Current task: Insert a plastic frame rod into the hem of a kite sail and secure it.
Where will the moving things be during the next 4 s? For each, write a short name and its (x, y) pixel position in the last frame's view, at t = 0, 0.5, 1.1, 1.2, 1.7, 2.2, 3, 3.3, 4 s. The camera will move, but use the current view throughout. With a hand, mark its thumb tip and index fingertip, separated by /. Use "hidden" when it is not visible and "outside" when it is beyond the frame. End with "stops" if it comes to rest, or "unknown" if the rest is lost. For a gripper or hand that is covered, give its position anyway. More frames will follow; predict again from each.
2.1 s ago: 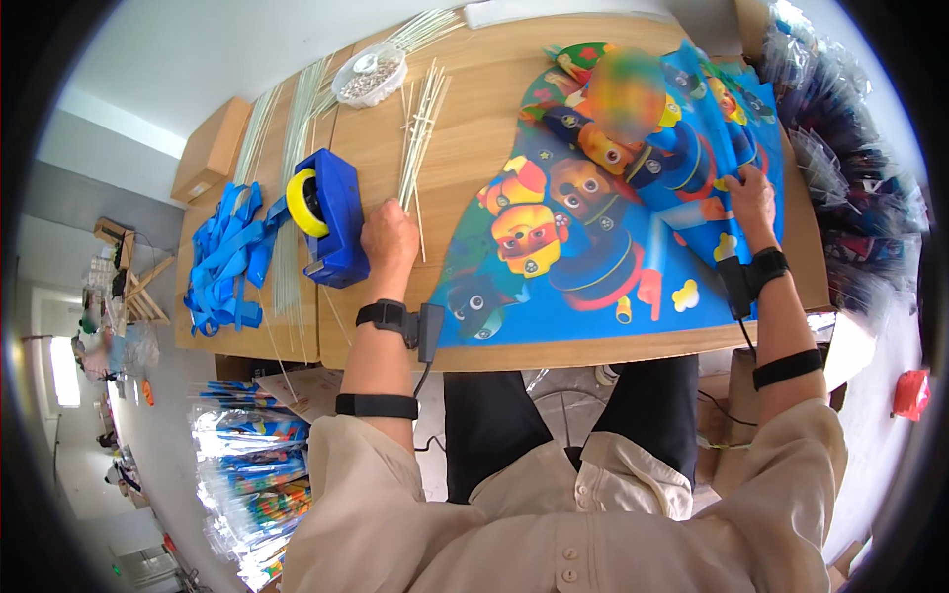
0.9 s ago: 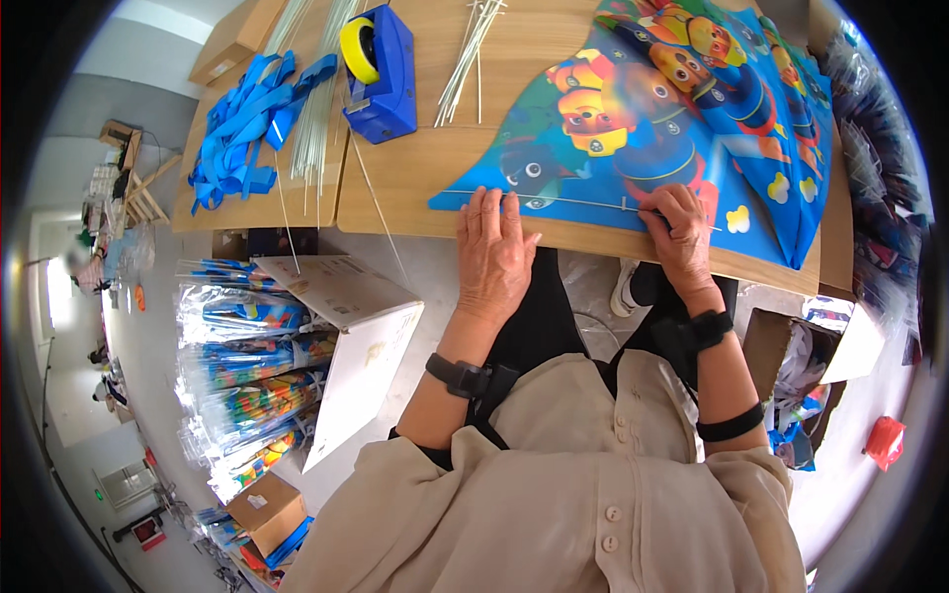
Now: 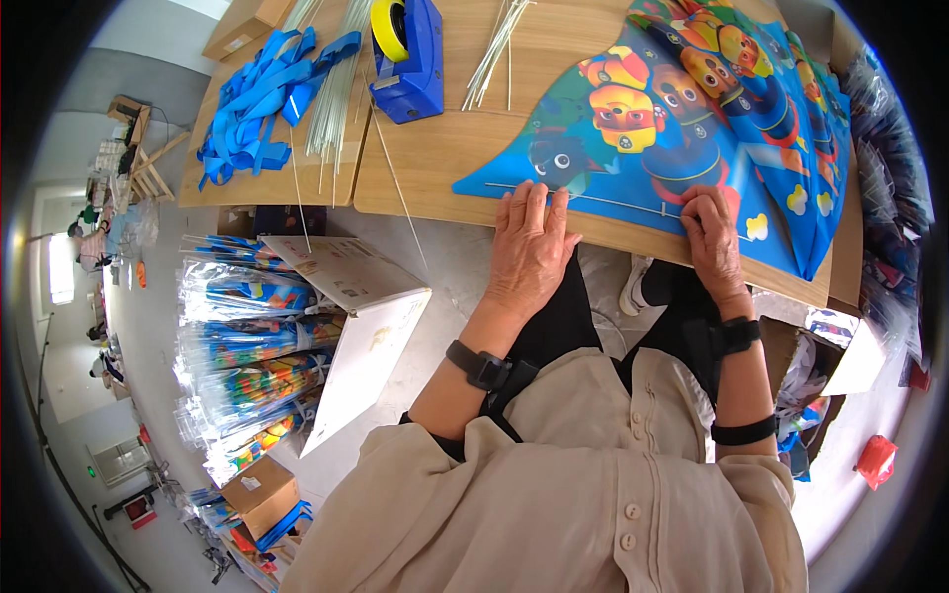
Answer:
long thin white rod: (397, 190) (397, 190) (397, 190) (397, 190) (397, 190) (397, 190) (393, 169) (418, 206) (427, 239)
right hand: (690, 216)/(693, 214) (676, 218)/(680, 211) (651, 211)/(656, 206) (649, 210)/(655, 207) (646, 211)/(653, 208) (647, 210)/(653, 203) (556, 248)/(563, 244) (456, 256)/(458, 257) (444, 300)/(446, 314)

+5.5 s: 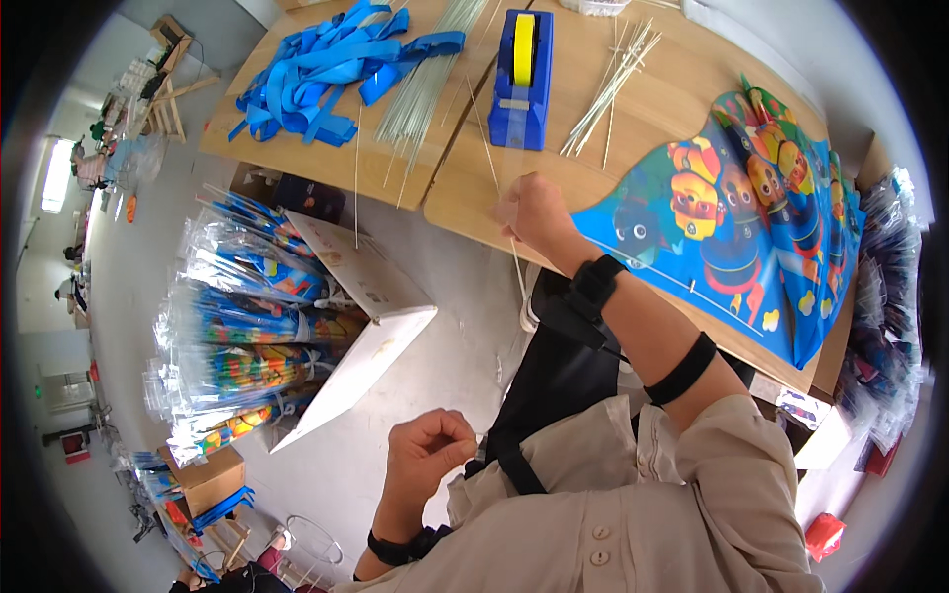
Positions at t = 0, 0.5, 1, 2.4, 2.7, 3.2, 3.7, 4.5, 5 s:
long clear tape strip: hidden (498, 275) (480, 278) (669, 330) (679, 299) (673, 290) (661, 288) stops
left hand: (477, 445)/(466, 447) (474, 439)/(466, 437) (444, 428)/(441, 427) (547, 280)/(542, 280) (541, 230)/(543, 227) (539, 210)/(537, 195) (545, 215)/(544, 203) stops
right hand: (505, 205)/(508, 215) (520, 114)/(529, 118) (517, 130)/(523, 133) (758, 361)/(759, 368) (758, 340)/(757, 345) (756, 336)/(755, 343) stops

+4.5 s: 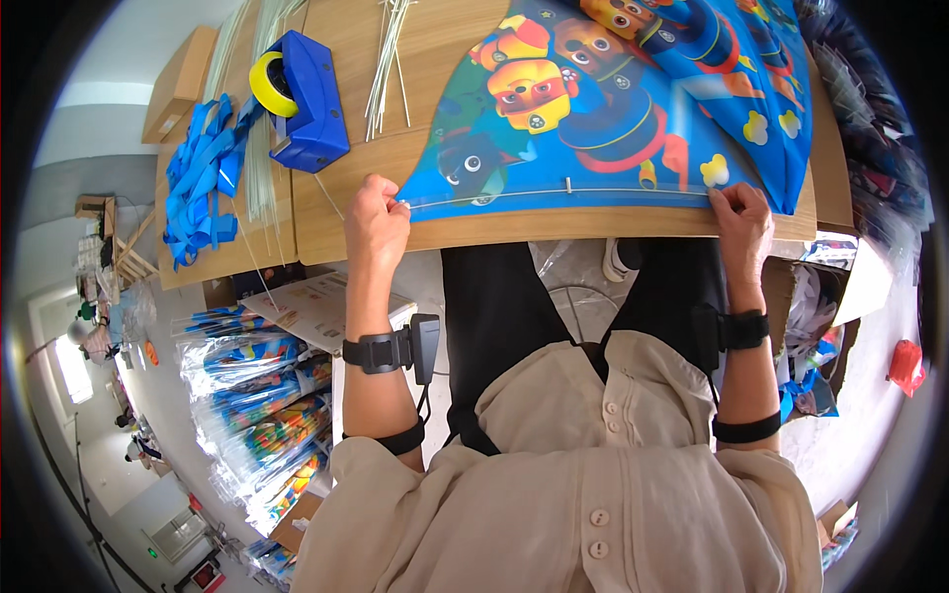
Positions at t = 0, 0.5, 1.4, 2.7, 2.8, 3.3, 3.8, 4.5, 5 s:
left hand: (402, 204)/(394, 192) (402, 205)/(394, 192) (405, 207)/(388, 191) (289, 181)/(288, 175) (275, 150)/(279, 150) (285, 132)/(282, 140) (293, 154)/(295, 163) (403, 203)/(395, 207) (412, 204)/(406, 203)
right hand: (716, 191)/(728, 205) (716, 191)/(729, 203) (527, 271)/(516, 203) (493, 271)/(480, 197) unknown

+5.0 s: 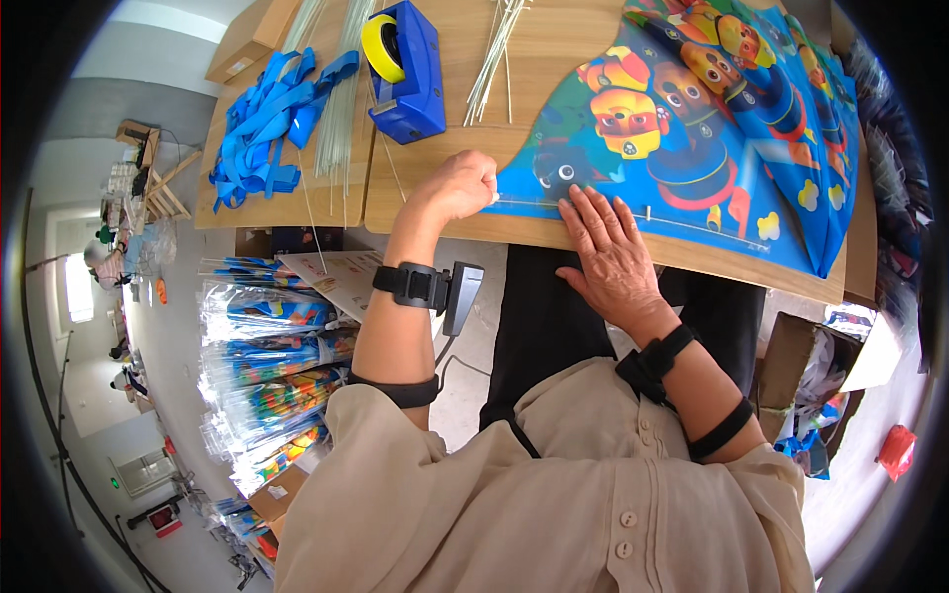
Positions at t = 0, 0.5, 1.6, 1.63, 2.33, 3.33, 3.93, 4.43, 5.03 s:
left hand: (490, 197)/(485, 195) (489, 195)/(468, 180) (518, 228)/(504, 206) (531, 232)/(517, 199) (363, 110)/(360, 110) (381, 124)/(379, 135) (369, 105)/(343, 95) (373, 115)/(354, 107) (385, 126)/(377, 136)

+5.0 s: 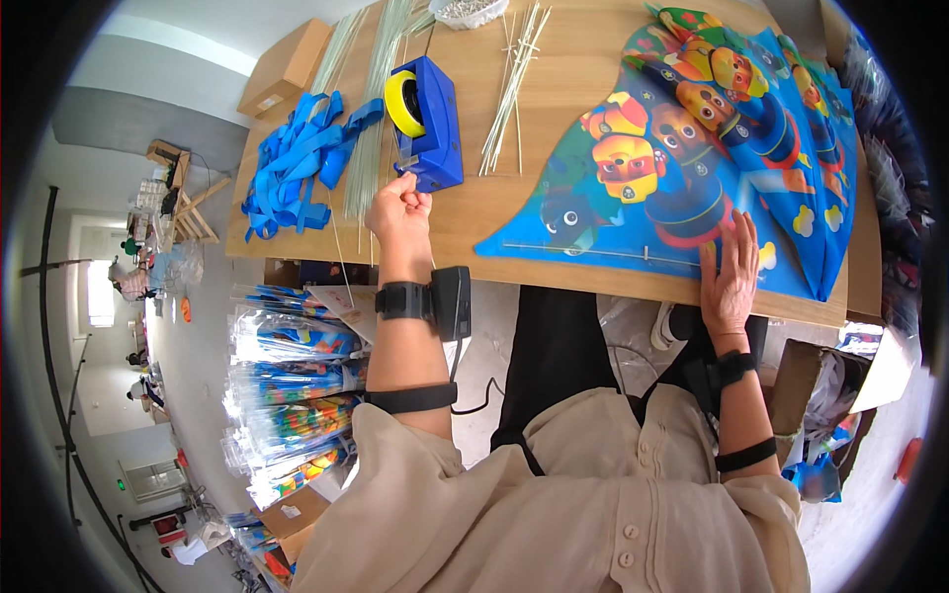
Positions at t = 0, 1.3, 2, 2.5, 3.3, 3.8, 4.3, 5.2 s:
left hand: (407, 173)/(400, 182) (629, 234)/(627, 232) (634, 236)/(631, 238) (602, 222)/(617, 235) (603, 221)/(623, 253) (610, 226)/(621, 253) unknown
right hand: (707, 245)/(724, 220) (676, 287)/(678, 279) (662, 296)/(662, 274) (642, 303)/(661, 255) (639, 305)/(646, 270) (632, 309)/(640, 269) (638, 299)/(656, 244) (703, 257)/(708, 242)

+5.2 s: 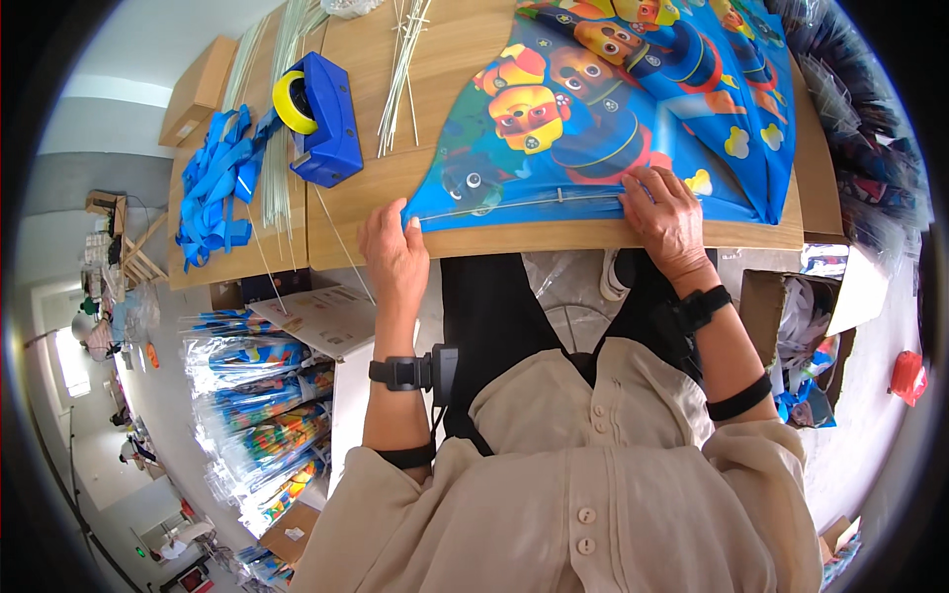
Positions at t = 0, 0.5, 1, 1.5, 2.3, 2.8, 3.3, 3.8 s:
blue cartoon kite sail: (586, 141) (597, 122) (604, 92) (635, 62) (715, 39) (727, 43) (713, 39) (713, 39)
thin white rod with connector: (555, 197) (560, 164) (559, 129) (597, 70) (767, 41) hidden hidden hidden
thin white rod with connector: hidden hidden hidden hidden hidden hidden (469, 122) (552, 194)
left hand: (414, 220)/(401, 202) (445, 183)/(441, 188) (513, 168)/(504, 125) (496, 147)/(490, 115) (408, 106)/(393, 102) (380, 105)/(378, 109) (410, 151)/(418, 140) (460, 222)/(456, 212)
right hand: (630, 197)/(631, 180) (633, 178)/(636, 160) (632, 167)/(632, 127) (674, 127)/(660, 91) (763, 99)/(769, 88) (781, 113)/(788, 111) (725, 128)/(733, 109) (602, 188)/(610, 177)

